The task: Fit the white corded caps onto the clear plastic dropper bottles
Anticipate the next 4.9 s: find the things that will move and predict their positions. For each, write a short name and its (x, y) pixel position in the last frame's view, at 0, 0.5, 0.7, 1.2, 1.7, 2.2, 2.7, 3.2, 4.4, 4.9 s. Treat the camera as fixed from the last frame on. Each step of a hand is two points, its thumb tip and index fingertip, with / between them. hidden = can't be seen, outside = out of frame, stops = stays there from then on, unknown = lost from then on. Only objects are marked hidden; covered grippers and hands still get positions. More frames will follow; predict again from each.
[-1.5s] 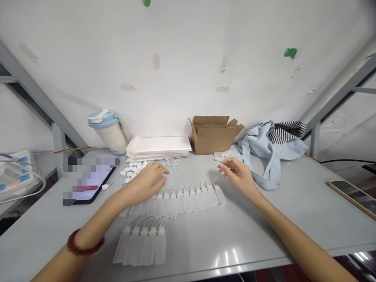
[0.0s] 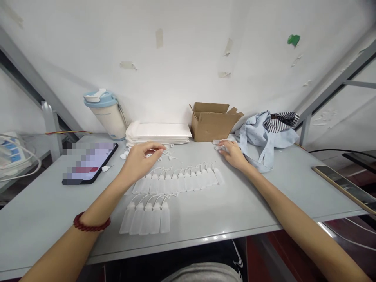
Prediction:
clear plastic dropper bottle: (220, 147) (220, 148) (218, 150) (199, 169) (197, 172) (196, 178) (199, 179) (199, 183) (176, 224) (175, 222)
white corded cap: (165, 147) (177, 157) (180, 160) (187, 168) (190, 171) (194, 172) (196, 170) (197, 170) hidden hidden
left hand: (164, 150)/(166, 151) (177, 159)/(177, 160) (179, 162)/(179, 161) (185, 167)/(186, 166) (187, 171)/(189, 170) (197, 177)/(195, 177) (196, 179)/(194, 175) (196, 189)/(204, 171) (176, 227)/(179, 217) (171, 234)/(176, 215)
right hand: (221, 151)/(217, 146) (224, 151)/(217, 147) (217, 154)/(211, 148) (202, 174)/(196, 163) (202, 177)/(194, 168) (199, 182)/(194, 175) (201, 177)/(192, 170) (202, 176)/(190, 171) (209, 171)/(206, 174) (209, 170)/(205, 174)

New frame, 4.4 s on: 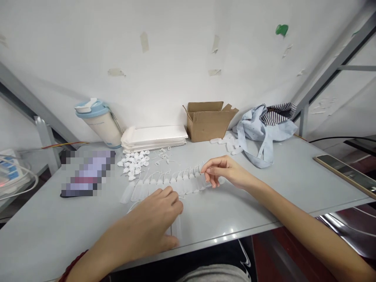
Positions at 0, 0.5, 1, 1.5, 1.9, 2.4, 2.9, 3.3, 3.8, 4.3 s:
clear plastic dropper bottle: hidden hidden hidden hidden (225, 146) (227, 148) (223, 151) (191, 170) (190, 176) (193, 179)
white corded cap: hidden hidden hidden hidden hidden (156, 163) (155, 164) (177, 168) (184, 173) (190, 174)
left hand: (176, 233)/(179, 222) (172, 240)/(176, 219) (164, 167)/(160, 175) (156, 161)/(160, 163) (154, 164)/(160, 164) (154, 165)/(158, 167) (152, 165)/(156, 167) (174, 170)/(179, 169) (183, 174)/(188, 176) (184, 178)/(193, 181)
right hand: (206, 171)/(203, 176) (206, 171)/(203, 176) (210, 161)/(207, 163) (223, 147)/(218, 143) (222, 149)/(221, 141) (226, 151)/(224, 147) (221, 153)/(218, 154) (198, 173)/(201, 173) (194, 180)/(195, 174) (193, 183)/(187, 171)

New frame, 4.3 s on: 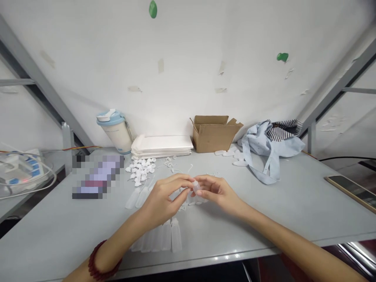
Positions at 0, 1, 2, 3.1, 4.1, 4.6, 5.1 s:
clear plastic dropper bottle: (197, 189) (196, 201) (186, 234) (184, 231) (184, 234) stops
white corded cap: (194, 183) (194, 190) hidden hidden (182, 218) stops
left hand: (188, 188)/(197, 190) (191, 206)/(193, 197) (186, 254)/(182, 233) (182, 248)/(182, 224) (161, 170)/(166, 169) (165, 173)/(174, 172) (165, 175)/(174, 173)
right hand: (197, 193)/(191, 181) (196, 196)/(191, 192) (212, 192)/(224, 194) (213, 189)/(223, 193) (235, 155)/(233, 157) (244, 162)/(237, 161) (241, 163)/(236, 161)

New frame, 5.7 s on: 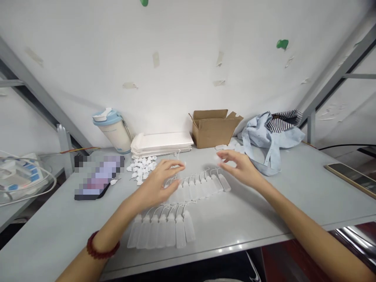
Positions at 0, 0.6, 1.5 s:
clear plastic dropper bottle: (218, 159) (200, 185) (201, 184)
white corded cap: (184, 165) (196, 180) (197, 180)
left hand: (179, 179)/(190, 170) (190, 196)/(203, 187) (193, 193)/(202, 179)
right hand: (220, 163)/(216, 156) (203, 189)/(196, 180) (203, 189)/(202, 179)

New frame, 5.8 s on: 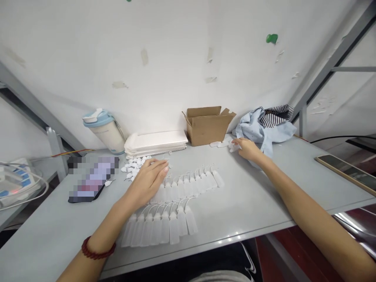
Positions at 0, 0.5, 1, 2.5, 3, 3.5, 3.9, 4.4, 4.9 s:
clear plastic dropper bottle: (234, 147) (206, 160) (195, 179) (194, 180) (192, 189) (193, 188) (194, 186) (199, 218) (201, 224)
white corded cap: (167, 164) (175, 164) (188, 173) (189, 176) (190, 181) (192, 178) (192, 176) hidden hidden
left hand: (167, 169)/(173, 167) (173, 176)/(179, 167) (182, 188)/(193, 174) (181, 186)/(191, 180) (190, 194)/(197, 181) (193, 194)/(195, 176) (192, 193)/(195, 179) (199, 228)/(204, 210) (201, 239)/(205, 219)
right hand: (242, 150)/(231, 144) (209, 165)/(205, 160) (196, 185)/(194, 183) (194, 186)/(191, 175) (188, 195)/(192, 187) (188, 196)/(195, 185) (190, 196)/(199, 186) (210, 164)/(213, 181) (207, 169)/(212, 184)

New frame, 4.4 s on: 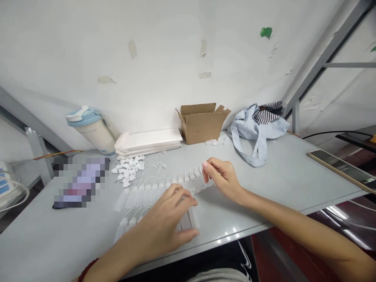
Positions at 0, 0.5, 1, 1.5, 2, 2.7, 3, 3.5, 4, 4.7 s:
clear plastic dropper bottle: (193, 219) (196, 225) (197, 229) (196, 225) stops
left hand: (194, 230)/(199, 210) (196, 240)/(199, 220) (197, 245)/(202, 224) (196, 238)/(195, 219) (191, 233)/(196, 212) (145, 168)/(148, 166) (154, 172)/(159, 170) (163, 173)/(165, 169) (156, 163)/(161, 159) (153, 162)/(152, 160)
right hand: (204, 164)/(207, 180) (201, 168)/(206, 183) (201, 169)/(207, 184) (200, 171)/(207, 185) (199, 171)/(206, 185) (213, 143)/(212, 147) (214, 146)/(212, 142) (211, 149)/(207, 142) (214, 148)/(210, 143) (222, 146)/(216, 146)

